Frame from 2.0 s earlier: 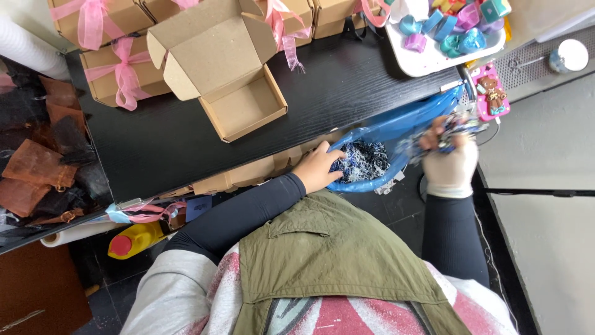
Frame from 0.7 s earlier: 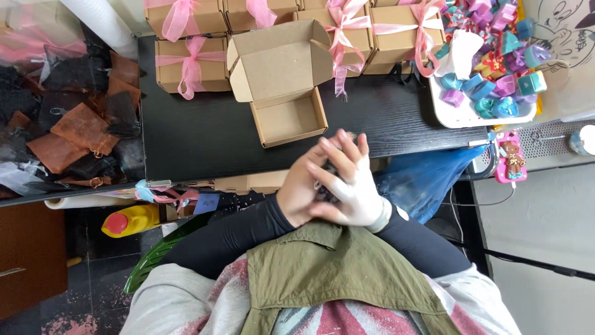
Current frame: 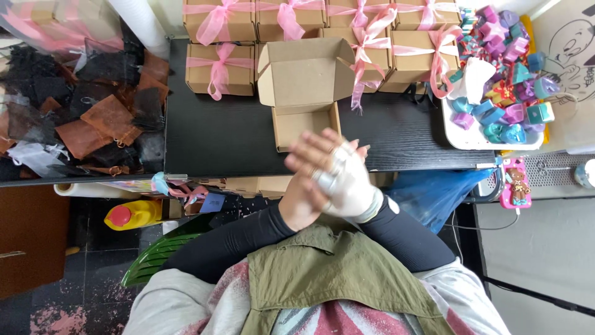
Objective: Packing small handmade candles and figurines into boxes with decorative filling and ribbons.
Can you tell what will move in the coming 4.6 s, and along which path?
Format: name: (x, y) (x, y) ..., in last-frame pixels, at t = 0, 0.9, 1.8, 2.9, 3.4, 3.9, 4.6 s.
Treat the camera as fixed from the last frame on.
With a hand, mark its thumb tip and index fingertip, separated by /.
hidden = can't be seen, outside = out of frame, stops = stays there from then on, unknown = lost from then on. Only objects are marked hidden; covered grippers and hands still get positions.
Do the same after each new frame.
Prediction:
blue and white shredded paper bunch: hidden (317, 161) (323, 144) (316, 144) (309, 151) (306, 151) (334, 137)
open cardboard box: (305, 106) (305, 106) (305, 106) (316, 128) (312, 131) (310, 131) (337, 116)
crumpled white tissue: (473, 80) (473, 80) (473, 80) (473, 80) (473, 80) (473, 80) (490, 85)
left hand: (334, 170)/(351, 144) (321, 154)/(330, 137) (323, 176)/(309, 158) (318, 167)/(299, 151) (311, 178)/(285, 162) (311, 182)/(290, 152) (321, 160)/(318, 150)
right hand: (306, 193)/(287, 164) (334, 159)/(344, 124) (337, 183)/(347, 160) (315, 197)/(320, 155) (316, 197)/(326, 160) (317, 196)/(321, 155) (464, 88)/(493, 78)

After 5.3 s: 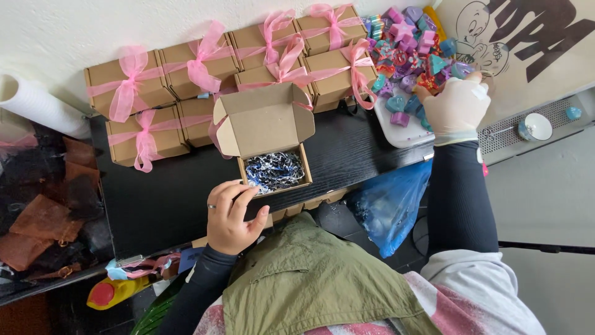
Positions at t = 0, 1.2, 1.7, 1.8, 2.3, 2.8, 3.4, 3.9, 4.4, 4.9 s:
crumpled white tissue: hidden (342, 205) (349, 168) (327, 181) (340, 203) (328, 210) (327, 215) (311, 212) (319, 218) (301, 230)
red and yellow star candle: hidden (320, 225) (310, 206) (304, 201) (314, 219) (298, 201) (296, 221) (281, 219) (290, 220) (281, 224)
left hand: (266, 204)/(256, 188) (317, 240)/(332, 204) (306, 224)/(311, 184) (303, 217)/(303, 179) (311, 237)/(317, 196) (307, 223)/(297, 178) (317, 238)/(301, 189) (302, 254)/(286, 199) (317, 243)/(292, 205) (298, 251)/(282, 212)
right hand: (416, 92)/(445, 92) (334, 238)/(313, 224) (355, 173)/(376, 149) (338, 191)/(336, 160) (339, 227)/(335, 201) (318, 226)/(320, 196) (336, 226)/(311, 212) (305, 235)/(301, 206) (306, 240)/(308, 231) (306, 240)/(290, 239)

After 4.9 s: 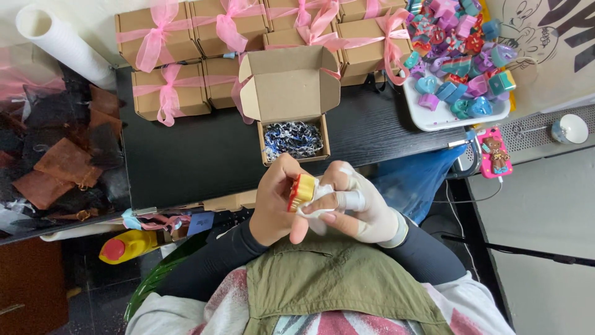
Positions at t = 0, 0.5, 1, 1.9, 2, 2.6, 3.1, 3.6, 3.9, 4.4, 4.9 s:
crumpled white tissue: (318, 204) (312, 178) (369, 198) hidden hidden hidden hidden hidden hidden hidden hidden
red and yellow star candle: (301, 193) (309, 189) (268, 161) (249, 143) (248, 142) (250, 137) (247, 141) (205, 162) stops
blue heart candle: (480, 106) (480, 106) (480, 106) (500, 107) (500, 108) (507, 111) (405, 113) (353, 134) stops
white paper towel roll: (67, 48) (67, 48) (67, 48) (67, 48) (67, 48) (67, 48) (67, 48) (67, 48) (97, 54) (37, 54) (190, 192)
left hand: (314, 223)/(301, 184) (336, 215)/(298, 174) (284, 176)/(257, 151) (244, 163)/(242, 133) (245, 162)/(241, 133) (245, 154)/(239, 127) (244, 155)/(243, 131) (199, 158)/(182, 135) (101, 72)/(55, 47) (36, 50)/outside (110, 171)/(98, 116)
right hand: (323, 214)/(308, 210) (321, 201)/(303, 174) (406, 164)/(421, 166) (476, 115)/(506, 104) (476, 115)/(507, 106) (480, 114)/(519, 107) (376, 126)/(399, 109) (369, 124)/(395, 110) (371, 139)/(379, 138) (366, 135)/(374, 133) (258, 220)/(244, 158)

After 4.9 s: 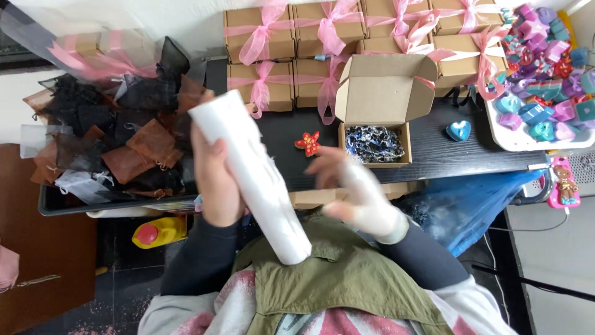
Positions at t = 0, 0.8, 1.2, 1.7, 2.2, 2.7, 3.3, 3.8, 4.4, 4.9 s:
white paper towel roll: (251, 177) (250, 173) (255, 177) (316, 195) (303, 188) (204, 184) (100, 139) (143, 33) (125, 69) (179, 116)
white paper towel sheet: hidden (355, 157) (362, 195) (376, 203) (398, 184) (404, 199) (444, 208) (411, 210) (404, 206) (394, 209)
left hand: (222, 140)/(206, 93) (242, 149)/(264, 141) (264, 166)/(256, 127) (328, 228)/(334, 173) (341, 211)/(329, 175) (146, 171)/(169, 153) (64, 180)/(35, 155) (142, 28)/(95, 18) (101, 37)/(43, 19) (175, 58)/(185, 73)
right hand: (326, 208)/(319, 149) (433, 155)/(453, 106) (423, 195)/(410, 182) (336, 215)/(343, 149) (343, 192)/(374, 159) (514, 142)/(534, 147) (539, 171)/(544, 164) (458, 198)/(459, 167) (436, 186)/(427, 169) (418, 184)/(406, 175)

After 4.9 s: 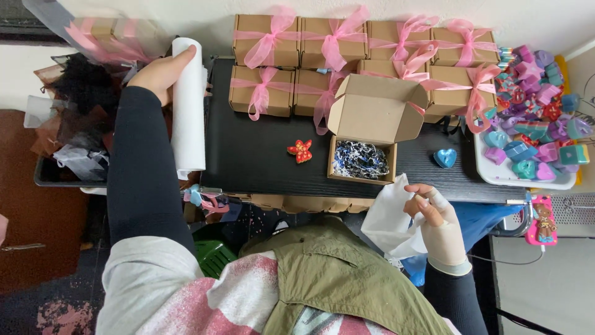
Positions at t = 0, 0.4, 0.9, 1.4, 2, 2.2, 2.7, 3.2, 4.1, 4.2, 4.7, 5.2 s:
white paper towel roll: (188, 106) (194, 102) (181, 104) (165, 80) (336, 194) (359, 178) (415, 190) (396, 176) (390, 170) (389, 171) (394, 173) (395, 172)
white paper towel sheet: (392, 223) (391, 223) (391, 223) (391, 224) (344, 212) (324, 207) (352, 223) (346, 220) (344, 217) (344, 217) (349, 221) (350, 218)
left hand: (191, 49)/(199, 65) (199, 47)/(208, 57) (176, 45)/(185, 60) (138, 18)/(150, 23) (338, 225)/(347, 169) (297, 165)/(293, 99) (212, 70)/(197, 66) (206, 68)/(206, 64) (183, 114)/(187, 95) (182, 60)/(183, 65) (211, 70)/(213, 69) (215, 59)/(215, 62)
right hand: (419, 201)/(408, 191) (417, 199)/(405, 192) (411, 196)/(398, 190) (412, 193)/(401, 190) (319, 188)/(316, 142) (331, 193)/(335, 158) (388, 211)/(401, 165) (375, 199)/(381, 161) (373, 193)/(373, 158) (374, 194)/(374, 158) (379, 198)/(379, 160) (378, 196)/(378, 162)

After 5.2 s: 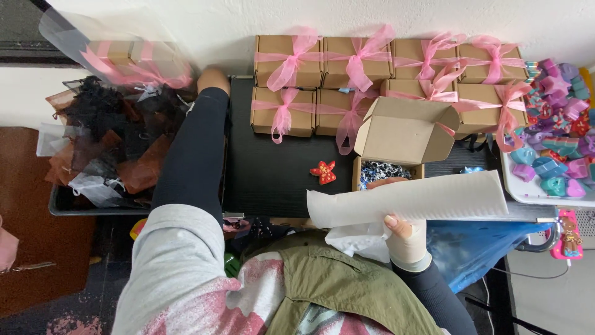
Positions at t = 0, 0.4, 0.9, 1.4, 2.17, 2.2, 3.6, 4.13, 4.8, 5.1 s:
white paper towel roll: (406, 200) (400, 200) (390, 203) (384, 206) (118, 63) (118, 52) (210, 71) stops
white paper towel sheet: (359, 241) (355, 240) (347, 244) (344, 248) (351, 234) (351, 234) (362, 220) (344, 211) (366, 213) (378, 213)
brown organza pouch: hidden (212, 75) (161, 130) (130, 123) stops
left hand: (221, 75)/(220, 77) (203, 62)/(202, 60) (159, 144)/(151, 131) (243, 110)/(238, 97) (152, 87)/(96, 59) (146, 75)/(92, 46) (342, 217)/(334, 162) (312, 183)/(326, 175) (311, 203)/(331, 193) (321, 219)/(333, 214)
right hand: (388, 220)/(386, 183) (383, 219)/(382, 183) (376, 220)/(374, 183) (367, 224)/(365, 186) (360, 218)/(363, 187) (364, 216)/(363, 190) (371, 185)/(371, 172) (397, 200)/(396, 147) (412, 209)/(393, 187) (434, 196)/(418, 179)

